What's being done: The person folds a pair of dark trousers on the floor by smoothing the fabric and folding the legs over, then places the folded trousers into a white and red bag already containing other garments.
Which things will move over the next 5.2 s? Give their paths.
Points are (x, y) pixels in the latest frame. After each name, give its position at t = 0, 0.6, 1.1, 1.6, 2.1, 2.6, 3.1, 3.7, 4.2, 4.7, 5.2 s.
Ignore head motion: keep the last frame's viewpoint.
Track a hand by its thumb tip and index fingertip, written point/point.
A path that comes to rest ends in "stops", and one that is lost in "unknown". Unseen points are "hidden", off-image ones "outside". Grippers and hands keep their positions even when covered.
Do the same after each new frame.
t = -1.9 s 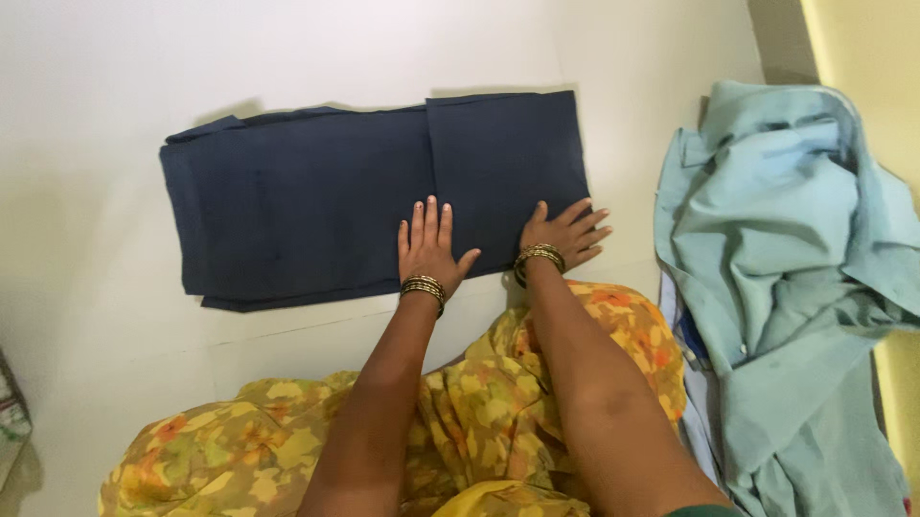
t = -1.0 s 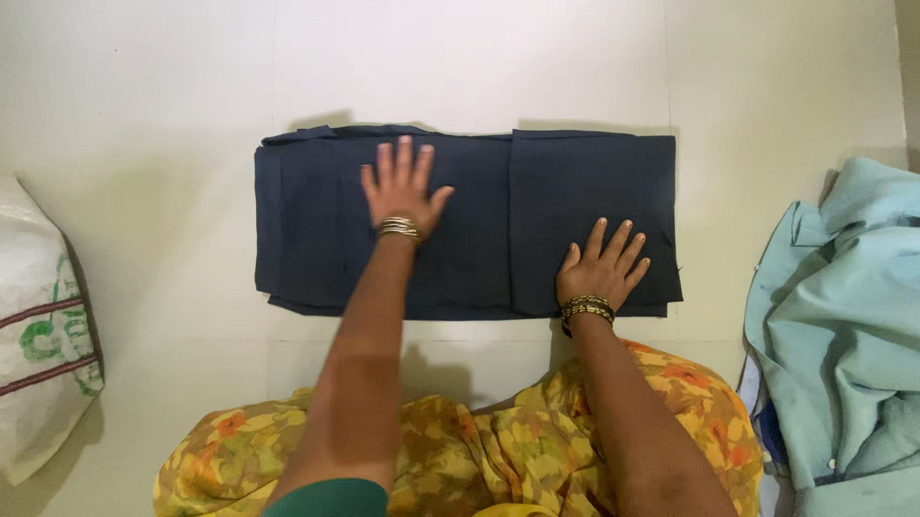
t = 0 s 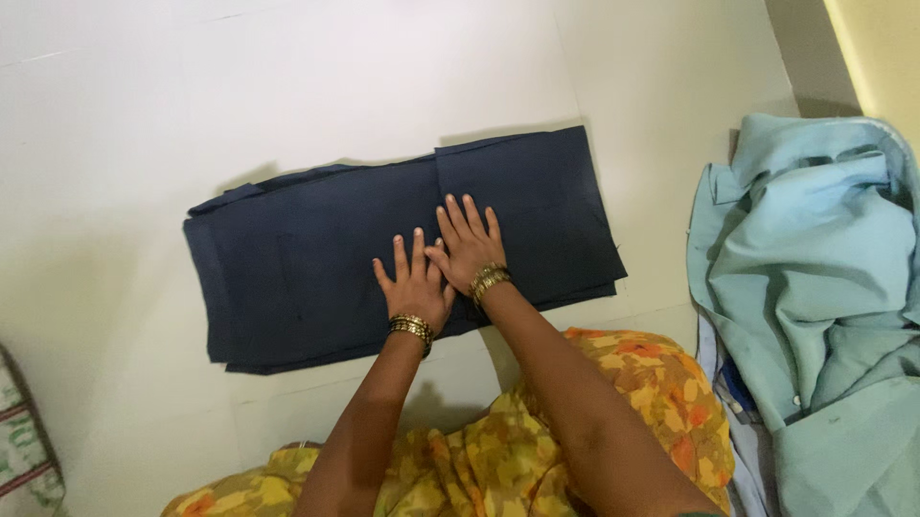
dark navy trousers: (402, 247) (402, 247) (414, 266) (419, 273) (419, 298) (358, 283) (344, 301) (338, 290) (338, 287) (336, 281) (375, 275)
left hand: (452, 284)/(437, 243) (462, 283)/(441, 245) (458, 335)/(444, 291) (386, 398)/(375, 355) (400, 338)/(395, 311) (335, 289)/(339, 278) (310, 289)/(344, 274) (337, 265)/(297, 204) (344, 269)/(321, 225) (307, 280)/(272, 252) (358, 299)/(306, 256)
right hand: (427, 249)/(442, 209) (527, 192)/(555, 157) (579, 255)/(618, 244) (598, 267)/(622, 249) (593, 250)/(615, 220) (380, 320)/(389, 279) (362, 365)/(354, 323) (345, 361)/(338, 321) (339, 353)/(328, 318) (448, 331)/(483, 289) (486, 308)/(508, 274)

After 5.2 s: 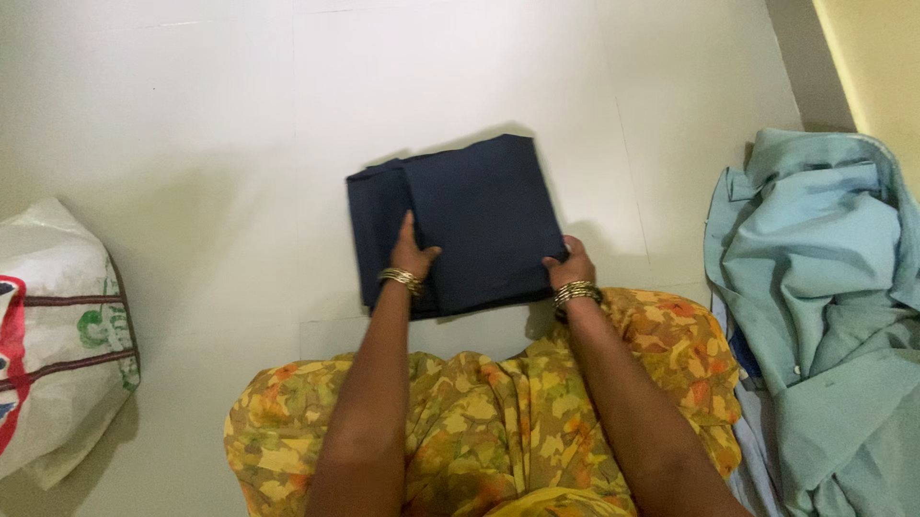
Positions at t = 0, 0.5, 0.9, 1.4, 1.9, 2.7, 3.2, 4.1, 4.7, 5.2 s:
dark navy trousers: (454, 228) (471, 215) stops
left hand: (436, 248)/(402, 208) (455, 239)/(448, 209) (459, 234)/(455, 206) (458, 230)/(448, 201) (492, 244)/(487, 211) (497, 220)/(488, 189) (489, 193)/(470, 162) (482, 200)/(470, 170) (477, 219)/(469, 187) (485, 232)/(477, 200)
right hand: (542, 262)/(561, 238) (466, 265)/(461, 239) (472, 183)/(477, 154) (508, 191)/(531, 161) (489, 266)/(502, 238) (502, 245)/(508, 218) (498, 245)/(503, 216) (498, 244)/(501, 216) (483, 206)/(483, 179) (496, 169)/(509, 139)

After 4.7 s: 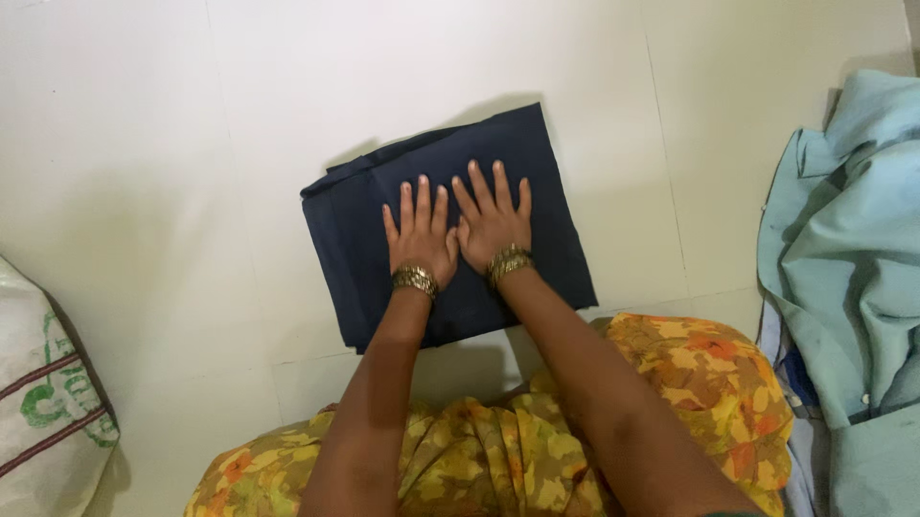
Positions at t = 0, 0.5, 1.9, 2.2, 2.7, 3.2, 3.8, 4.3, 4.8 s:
dark navy trousers: (448, 230) (448, 230) (449, 261) (458, 277) (444, 292) (443, 250) (436, 251) (417, 251) (422, 278)
left hand: (455, 231)/(442, 189) (466, 251)/(453, 209) (448, 310)/(400, 284) (483, 313)/(472, 295) (359, 312)/(312, 299) (352, 284)/(348, 267) (317, 290)/(306, 291) (357, 315)/(298, 282) (436, 361)/(410, 306)
right hand: (460, 217)/(458, 179) (475, 163)/(490, 118) (509, 335)/(525, 315) (442, 312)/(478, 271) (492, 268)/(516, 222) (367, 301)/(367, 275) (397, 312)/(393, 281) (513, 309)/(526, 278) (502, 305)/(532, 253)

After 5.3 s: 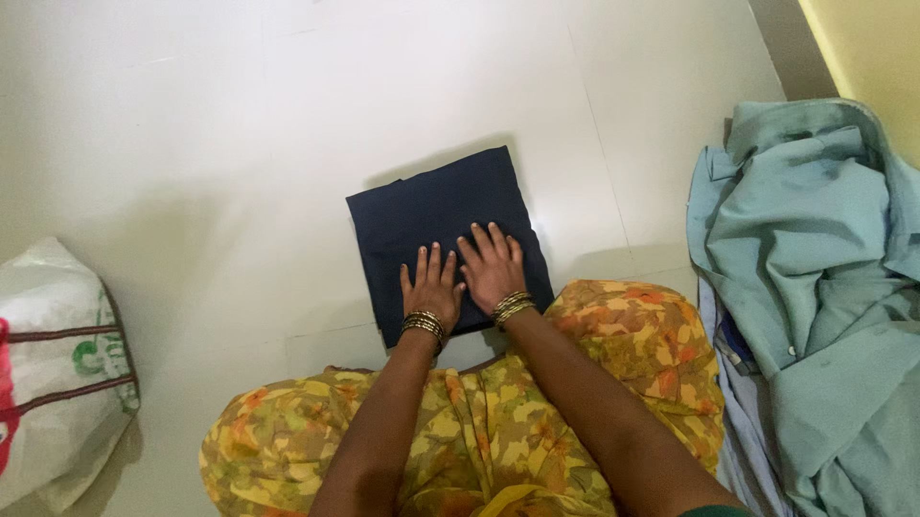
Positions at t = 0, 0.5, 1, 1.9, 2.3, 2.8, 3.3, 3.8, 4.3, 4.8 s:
left hand: (462, 284)/(451, 253) (429, 210)/(408, 178) (442, 223)/(418, 195) (456, 245)/(440, 214) (456, 238)/(430, 207) (465, 262)/(449, 230) (448, 306)/(428, 270) (403, 312)/(367, 290) (448, 296)/(429, 261) (438, 273)/(390, 250)
right hand: (469, 264)/(466, 235) (463, 265)/(464, 233) (465, 263)/(466, 231) (450, 193)/(459, 161) (493, 196)/(513, 165) (469, 254)/(478, 221) (462, 315)/(457, 278) (501, 296)/(515, 260) (457, 314)/(448, 280) (477, 254)/(504, 223)

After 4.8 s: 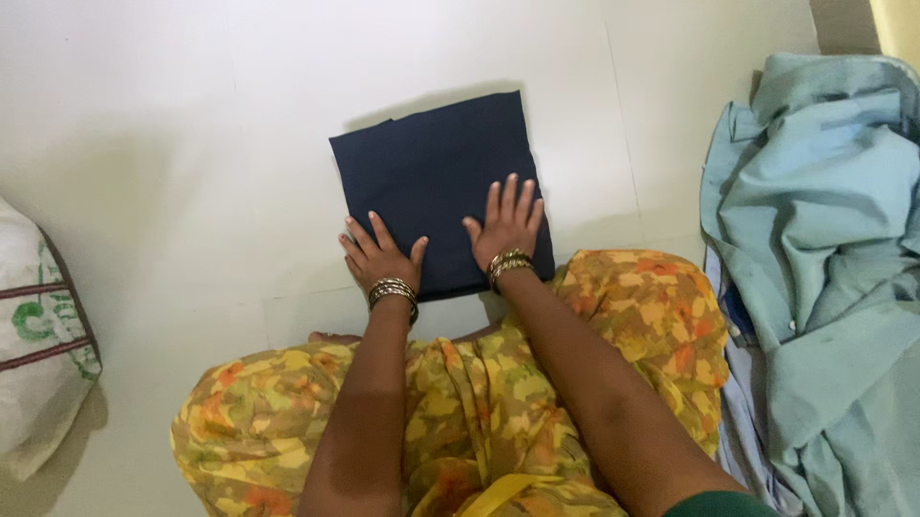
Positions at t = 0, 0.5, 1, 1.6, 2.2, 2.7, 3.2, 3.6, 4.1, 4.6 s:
dark navy trousers: (441, 197) (441, 197) (441, 197) (448, 212) (459, 206) (460, 214) (450, 244) (462, 233) (453, 222) (457, 224)
left hand: (425, 238)/(370, 212) (420, 250)/(369, 214) (422, 246)/(368, 219) (392, 244)/(363, 256) (412, 235)/(415, 225) (375, 243)/(303, 205) (356, 244)/(324, 235) (380, 239)/(376, 241) (374, 194)/(352, 182) (366, 171)/(367, 179)
right hand: (467, 216)/(497, 181) (374, 208)/(370, 173) (449, 161)/(460, 122) (415, 307)/(439, 250) (466, 245)/(443, 216) (525, 218)/(511, 166) (511, 214)/(526, 166) (497, 270)/(517, 211) (511, 183)/(528, 152) (516, 136)/(530, 125)

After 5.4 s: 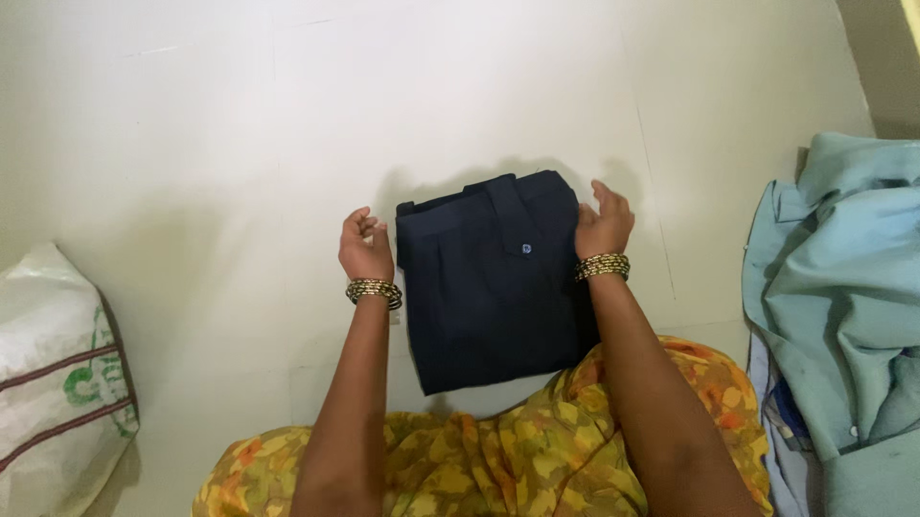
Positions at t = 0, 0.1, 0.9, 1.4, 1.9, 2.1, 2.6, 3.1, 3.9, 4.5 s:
left hand: (381, 224)/(370, 213) (390, 225)/(386, 221) (412, 244)/(375, 231) (411, 236)/(403, 241) (426, 260)/(429, 258) (445, 304)/(449, 285) (475, 319)/(453, 273) (478, 309)/(452, 274) (463, 296)/(472, 254) (503, 305)/(481, 267)
right hand: (583, 202)/(591, 181) (563, 206)/(565, 187) (441, 319)/(431, 307) (451, 300)/(452, 295) (461, 300)/(454, 287) (471, 301)/(457, 287) (446, 306)/(462, 267) (431, 243)/(452, 201) (526, 297)/(563, 273) (528, 207)/(550, 178)

